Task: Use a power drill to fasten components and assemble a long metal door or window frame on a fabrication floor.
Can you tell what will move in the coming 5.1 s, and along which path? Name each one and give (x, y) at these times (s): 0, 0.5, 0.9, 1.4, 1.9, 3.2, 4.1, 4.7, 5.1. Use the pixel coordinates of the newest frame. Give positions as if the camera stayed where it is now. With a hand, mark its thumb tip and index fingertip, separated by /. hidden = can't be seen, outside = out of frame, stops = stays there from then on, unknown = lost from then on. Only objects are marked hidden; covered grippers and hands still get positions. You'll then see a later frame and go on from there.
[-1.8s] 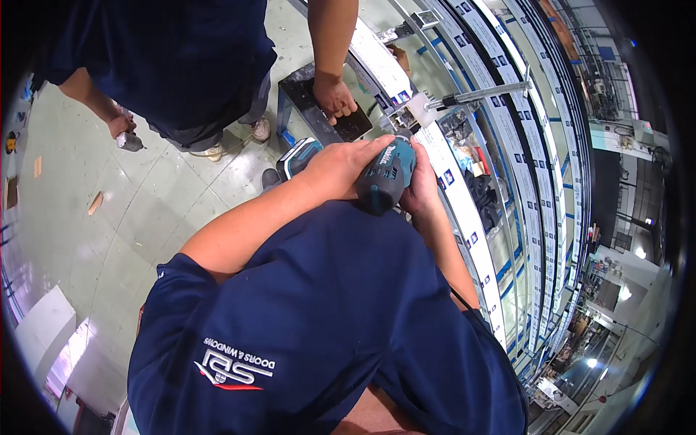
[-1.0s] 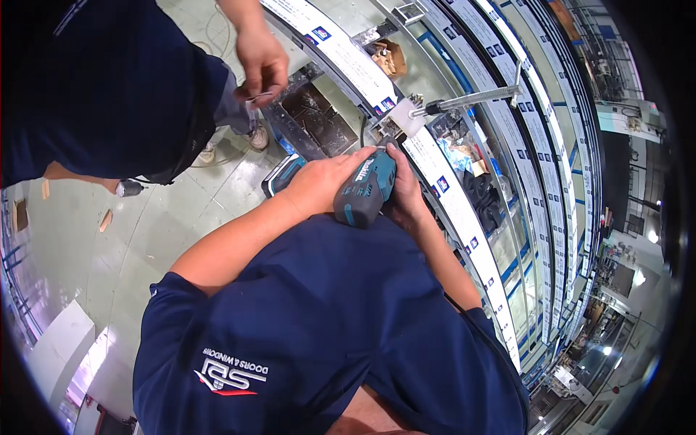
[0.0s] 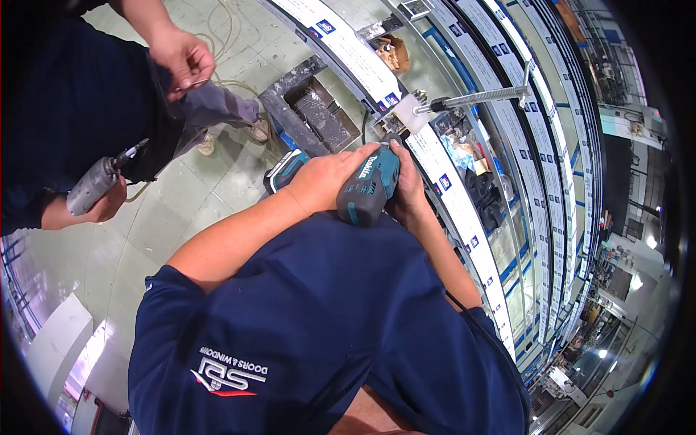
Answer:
teal cordless drill: (368, 186) (369, 186) (369, 186) (369, 181) (363, 185) (287, 270) (300, 318) (454, 290) (470, 297)
left hand: (359, 188)/(375, 140) (360, 189)/(375, 140) (360, 187)/(377, 139) (360, 184)/(379, 136) (355, 182)/(376, 137) (281, 274)/(274, 237) (302, 314)/(287, 294) (462, 281)/(480, 274) (461, 293)/(492, 276)
right hand: (394, 141)/(374, 152) (394, 142)/(374, 151) (396, 141)/(375, 151) (397, 139)/(373, 146) (391, 143)/(370, 151) (407, 160)/(429, 130) (425, 148)/(437, 133) (487, 266)/(463, 254) (477, 289)/(460, 272)

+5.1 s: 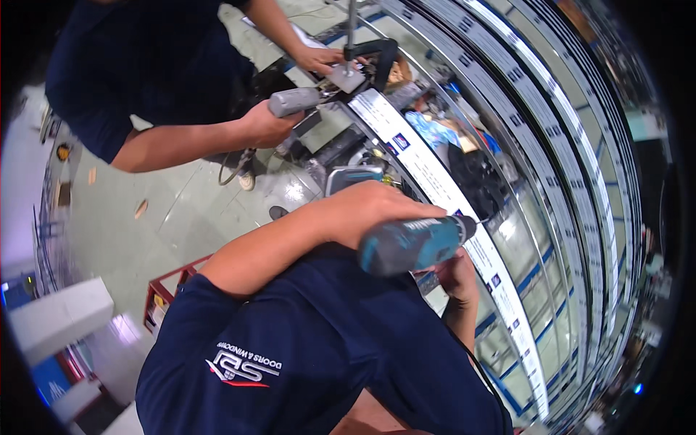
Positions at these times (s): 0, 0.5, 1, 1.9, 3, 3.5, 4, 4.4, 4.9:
teal cordless drill: (411, 244) (228, 309) (226, 376) (228, 359) hidden hidden hidden hidden hidden
black C-clamp with steel screw: (364, 51) (364, 51) (364, 51) (364, 51) (364, 51) (364, 51) (364, 54) (364, 56) (350, 42)
left hand: (396, 239)/(439, 212) (231, 314)/(216, 285) (237, 373)/(214, 380) (236, 366)/(218, 362) (267, 196)/(276, 183) (263, 176)/(276, 164) (347, 40)/(352, 1) (393, 32)/(399, 11) (384, 10)/(376, 3)
right hand: (450, 259)/(430, 242) (426, 173)/(453, 150) (428, 150)/(455, 129) (422, 181)/(449, 171) (402, 132)/(412, 127) (402, 135)/(413, 129) (357, 99)/(373, 80) (357, 91)/(372, 76) (339, 97)/(355, 77)

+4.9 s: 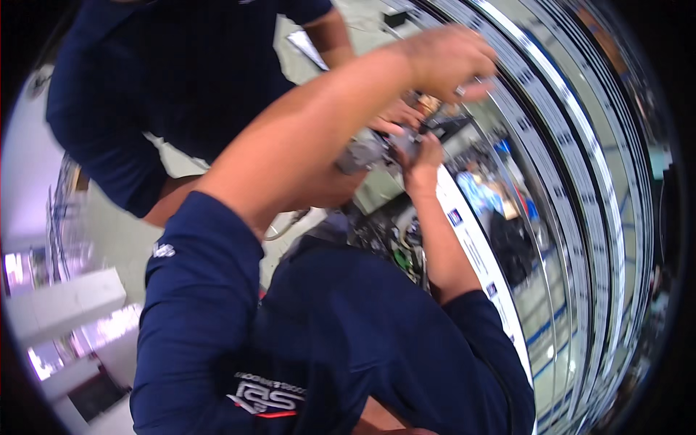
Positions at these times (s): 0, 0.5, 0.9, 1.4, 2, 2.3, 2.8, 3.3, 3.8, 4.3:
black C-clamp with steel screw: (433, 112) (440, 116) (442, 119) (437, 122) (440, 109) (441, 111) (442, 116) (431, 104) (421, 94) (416, 99)
left hand: (484, 92)/(476, 79) (493, 81)/(480, 77) (494, 78)/(481, 74) (482, 105)/(469, 63) (476, 103)/(460, 67) (488, 96)/(450, 84) (482, 107)/(490, 83) (517, 110)/(501, 85) (437, 107)/(454, 96) (437, 108)/(454, 80)
right hand: (398, 151)/(420, 135) (398, 150)/(423, 131) (397, 149)/(422, 130) (397, 148)/(424, 132) (417, 128)/(433, 118) (418, 126)/(429, 114) (417, 131)/(428, 112) (417, 131)/(427, 106) (403, 127)/(421, 106) (400, 131)/(420, 112)

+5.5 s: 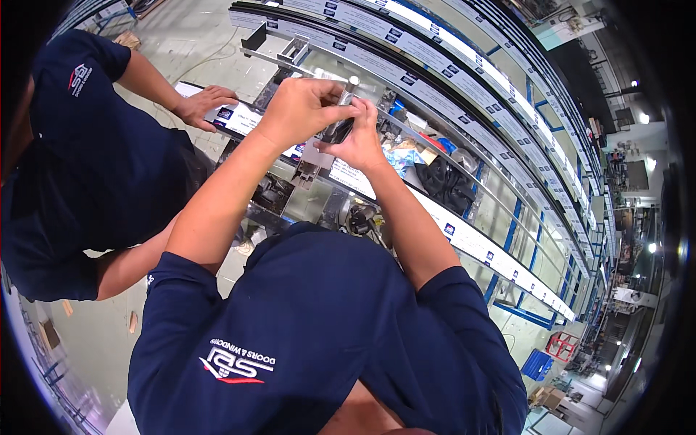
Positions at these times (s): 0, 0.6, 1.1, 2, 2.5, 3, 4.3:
left hand: (347, 108)/(345, 97) (354, 121)/(350, 100) (350, 123)/(347, 109) (342, 119)/(352, 105) (346, 119)/(353, 106) (344, 117)/(352, 105) (344, 135)/(346, 115)
right hand: (317, 147)/(351, 96) (320, 149)/(347, 102) (320, 151)/(346, 102) (312, 202)/(308, 197) (319, 181)/(320, 175) (317, 181)/(313, 182) (298, 202)/(298, 198)

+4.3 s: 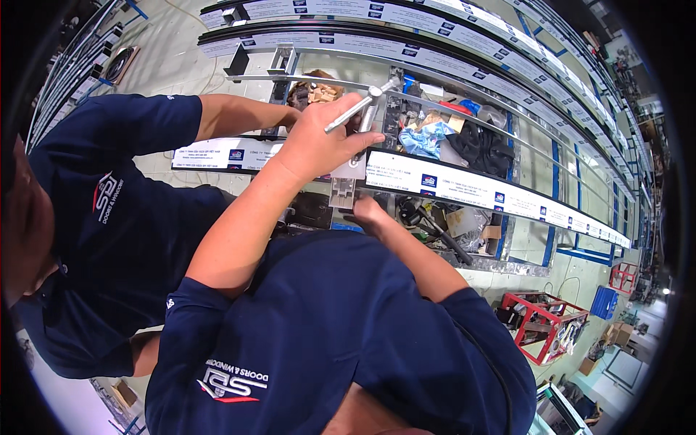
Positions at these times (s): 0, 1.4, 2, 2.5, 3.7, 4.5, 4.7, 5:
black C-clamp with steel screw: (364, 117) (448, 115) (454, 83) (530, 134) (489, 155) (469, 163) stops
small metal drilling jig: (343, 191) (343, 191) (343, 191) hidden hidden (342, 168) (346, 200) (414, 182)
left hand: (372, 138)/(367, 115) (424, 98)/(415, 89) (404, 60)/(403, 58) (522, 111)/(517, 103) (467, 165)/(473, 151) (356, 188)/(327, 176) (366, 212)/(333, 195) (430, 217)/(409, 184)
right hand: (343, 209)/(341, 205) (457, 225)/(463, 205) (447, 237)/(458, 225) (457, 142)/(455, 139) (459, 158)/(466, 161) (379, 195)/(391, 147) (381, 193)/(392, 148) (412, 176)/(404, 166)

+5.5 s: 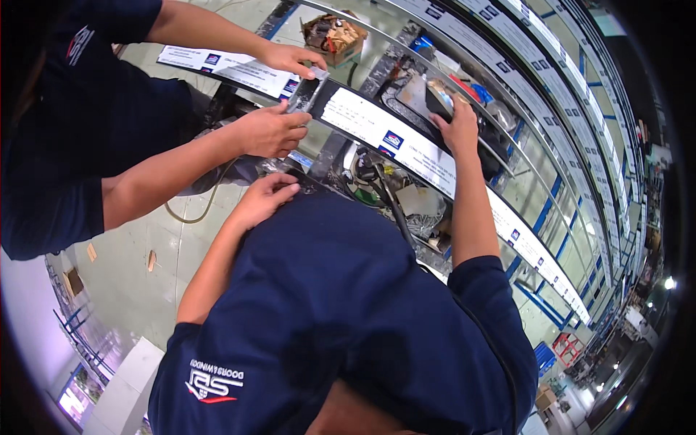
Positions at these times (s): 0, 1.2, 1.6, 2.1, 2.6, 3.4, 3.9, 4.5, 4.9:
short aluminium profile piece: hidden (463, 351) (463, 351) (469, 345) (484, 330) (523, 284) (440, 150) (301, 27) (263, 53)
left hand: (297, 187)/(297, 183) (422, 281)/(433, 274) (477, 282)/(493, 265) (469, 269)/(467, 255) (466, 285)/(469, 269) (447, 322)/(443, 316) (351, 345)/(332, 364) (268, 321)/(229, 346) (244, 322)/(204, 341)
right hand: (432, 115)/(450, 94) (334, 303)/(329, 304) (401, 334)/(394, 332) (480, 357)/(476, 364) (500, 342)/(497, 343) (545, 307)/(542, 300) (515, 180)/(502, 183) (346, 9)/(337, 21) (294, 16)/(292, 30)

